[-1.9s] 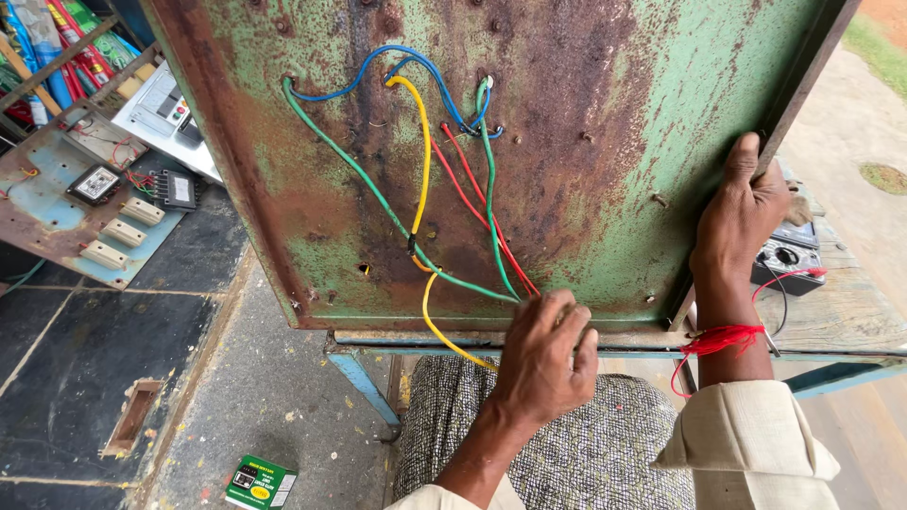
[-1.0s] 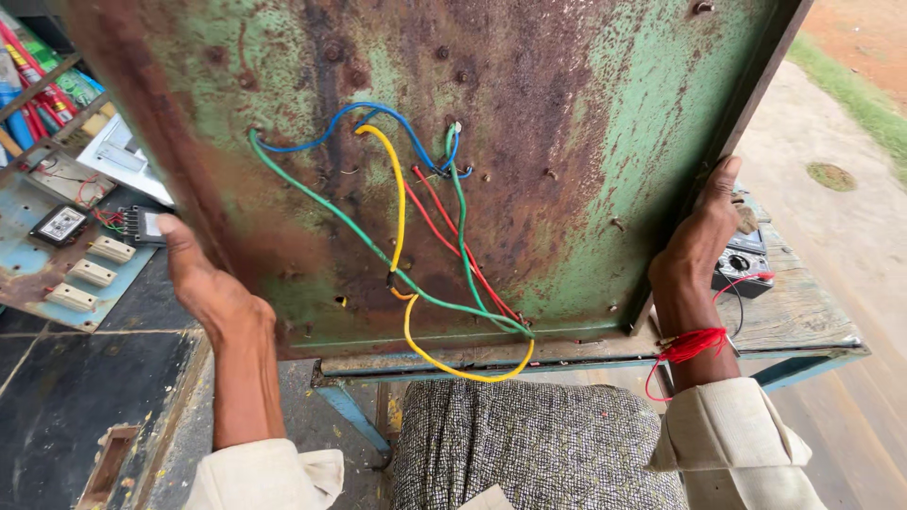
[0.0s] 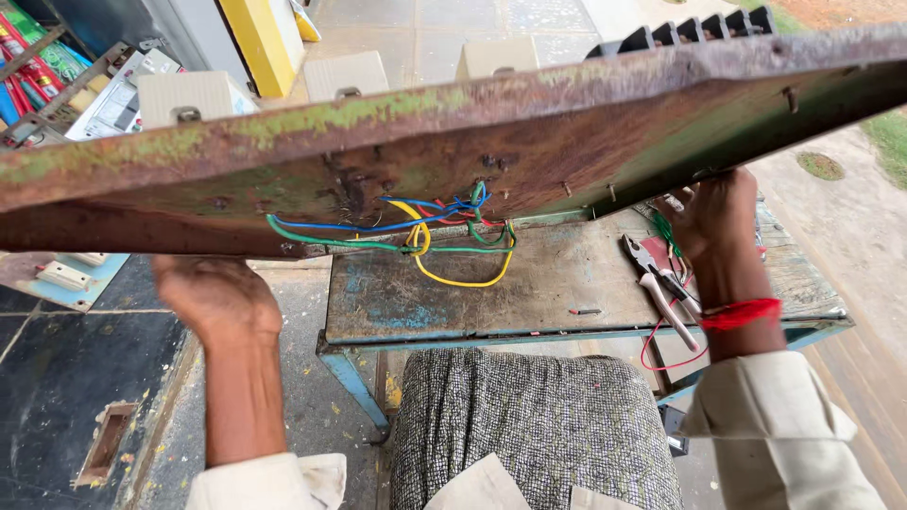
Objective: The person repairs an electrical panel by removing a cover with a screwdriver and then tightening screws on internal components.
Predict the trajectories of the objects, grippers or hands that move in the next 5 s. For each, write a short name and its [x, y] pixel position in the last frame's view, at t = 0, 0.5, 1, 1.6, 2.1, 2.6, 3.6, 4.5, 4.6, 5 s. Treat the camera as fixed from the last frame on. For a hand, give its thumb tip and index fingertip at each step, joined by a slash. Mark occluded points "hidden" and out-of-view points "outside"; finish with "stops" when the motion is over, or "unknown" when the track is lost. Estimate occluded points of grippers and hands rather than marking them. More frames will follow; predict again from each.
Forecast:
rusty metal electrical panel board: [446, 170] [434, 302] [454, 320] [468, 340] [455, 331] stops
left hand: [161, 237]/[175, 201] [174, 316]/[228, 278] [253, 334]/[260, 282] [280, 374]/[280, 334] [295, 369]/[301, 331] [300, 366]/[308, 327] [428, 368]/[421, 357] [431, 362]/[424, 368] [433, 361]/[423, 364] [423, 368]/[421, 366]
right hand: [717, 157]/[696, 153] [687, 227]/[661, 211] [627, 278]/[604, 253] [591, 296]/[606, 284] [433, 365]/[421, 333] [434, 362]/[435, 350] [452, 360]/[439, 351] [458, 327]/[447, 314] [469, 335]/[455, 295] [464, 362]/[445, 283]

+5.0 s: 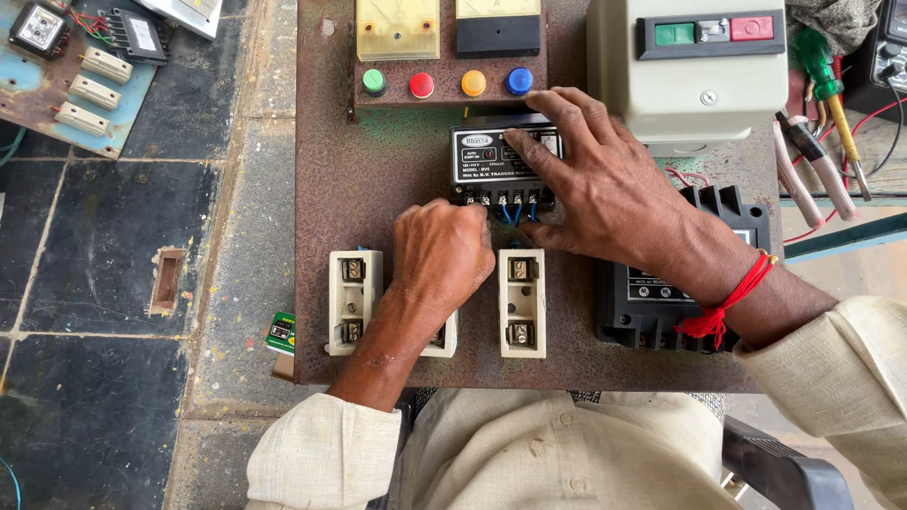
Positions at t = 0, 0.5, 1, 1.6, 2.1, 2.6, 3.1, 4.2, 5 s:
green-handled screwdriver: [833, 105] [833, 105] [833, 105] [833, 105] [848, 76] [844, 83] outside outside outside
left hand: [476, 236]/[473, 233] [465, 217]/[462, 221] [463, 210]/[463, 212] [454, 219]/[444, 188] [498, 185]/[478, 184] [650, 87]/[655, 65] [774, 55]/[781, 33] [743, 25]/[737, 27] [730, 53]/[726, 46]
right hand: [530, 235]/[514, 131] [529, 206]/[520, 96] [525, 208]/[526, 91] [518, 207]/[535, 100] [880, 92]/[870, 84] [860, 103]/[845, 116] outside outside outside

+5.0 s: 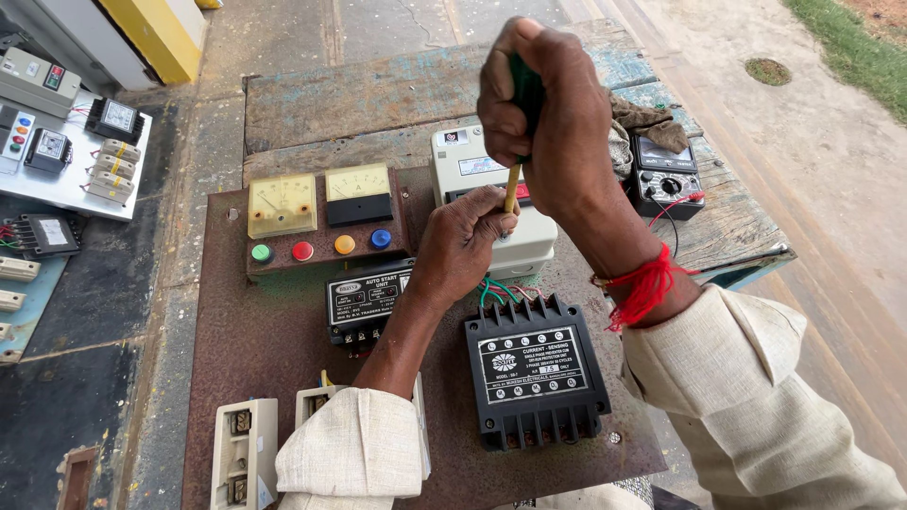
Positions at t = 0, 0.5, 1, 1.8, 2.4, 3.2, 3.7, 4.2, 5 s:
green-handled screwdriver: [519, 153] [516, 159] [527, 156] [525, 154] [526, 134] [521, 151] [530, 155] [517, 136] [525, 126]
left hand: [516, 215]/[515, 209] [518, 210]/[516, 214] [525, 209]/[513, 214] [530, 202]/[528, 199] [522, 199]/[525, 192] [522, 201]/[525, 195] [527, 204]/[530, 197] [526, 209]/[523, 201] [526, 208]/[524, 202]
right hand: [535, 29]/[513, 99] [528, 40]/[494, 133] [580, 36]/[534, 107] [583, 40]/[519, 104] [558, 10]/[507, 113] [546, 19]/[489, 109] [591, 41]/[531, 105] [540, 20]/[500, 132] [568, 4]/[517, 122]

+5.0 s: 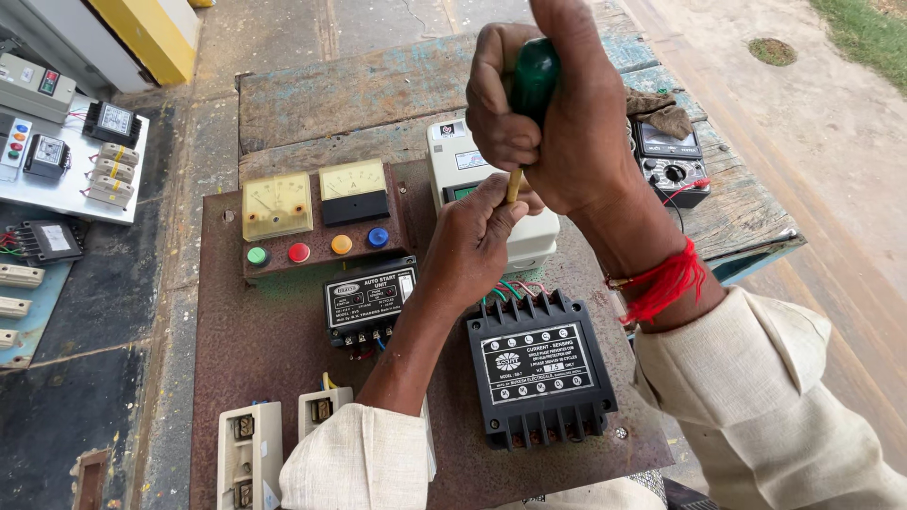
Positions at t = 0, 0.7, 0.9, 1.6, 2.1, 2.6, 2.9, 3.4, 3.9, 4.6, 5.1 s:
green-handled screwdriver: [527, 113] [528, 125] [519, 157] [515, 150] [507, 152] [544, 100] [510, 15] [492, 17] [481, 20] [484, 21] [494, 10]
left hand: [530, 199]/[529, 193] [531, 207]/[524, 191] [531, 203]/[518, 204] [513, 208]/[511, 194] [517, 204]/[515, 183] [518, 171]/[521, 163] [489, 86]/[493, 77] [482, 89]/[486, 85] [482, 88]/[485, 81] [486, 92]/[477, 99] [481, 81]/[482, 92]
right hand: outside/[519, 109] outside/[494, 106] [565, 56]/[483, 106] [494, 189]/[499, 160] [506, 187]/[506, 166] [516, 131]/[516, 101] [489, 10]/outside [473, 18]/outside [461, 22]/outside outside outside

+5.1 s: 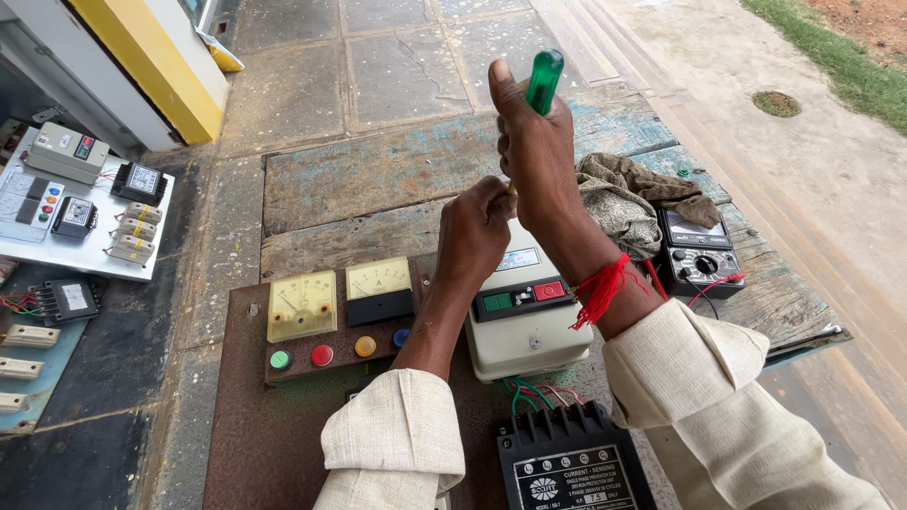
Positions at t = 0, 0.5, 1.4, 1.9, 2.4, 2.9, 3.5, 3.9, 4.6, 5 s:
green-handled screwdriver: [527, 136] [509, 141] [515, 144] [500, 156] [507, 150] [506, 152] [507, 141] [498, 143] [507, 130] [504, 135]
right hand: [495, 74]/[508, 123] [474, 92]/[501, 135] [492, 86]/[509, 131] [511, 71]/[492, 130] [547, 62]/[487, 120] [550, 75]/[489, 113] [551, 54]/[488, 124] [480, 163]/[498, 167] [500, 166]/[501, 140] [501, 169]/[504, 151]

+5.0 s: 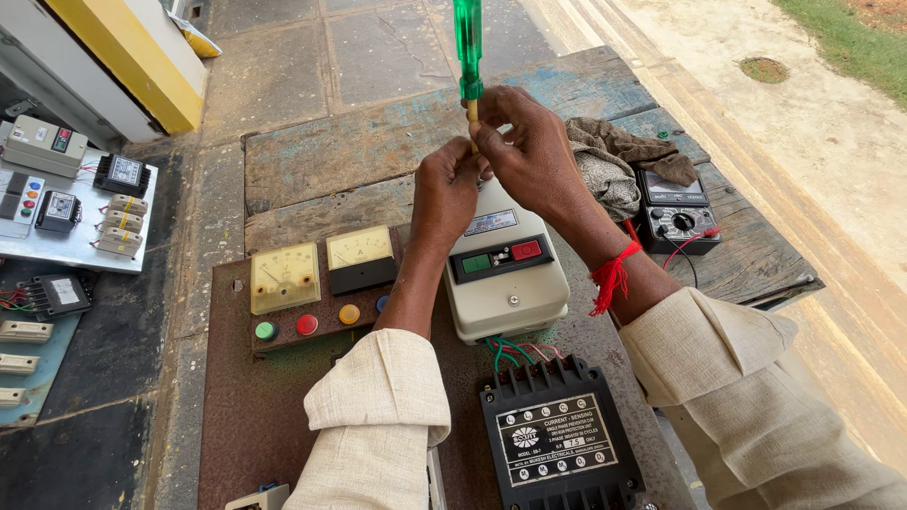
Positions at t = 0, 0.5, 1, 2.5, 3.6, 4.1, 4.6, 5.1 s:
green-handled screwdriver: [472, 93] [464, 104] [421, 103] [312, 161] [352, 176] [363, 179] [418, 168] [568, 89]
grey starter cover with green and red buttons: [502, 256] [502, 256] [502, 256] [490, 258] [567, 151] [554, 163] [524, 153] [524, 153]
left hand: [484, 154]/[489, 148] [483, 156]/[490, 154] [480, 149]/[466, 163] [387, 160]/[387, 176] [408, 189]/[401, 199] [419, 197]/[411, 206] [443, 196]/[430, 189] [439, 207]/[441, 204]
right hand: [469, 127]/[472, 110] [466, 138]/[470, 123] [486, 149]/[482, 142] [457, 243]/[497, 170] [540, 158]/[529, 89] [524, 178]/[502, 130] [460, 189]/[457, 144] [534, 66]/[532, 79]

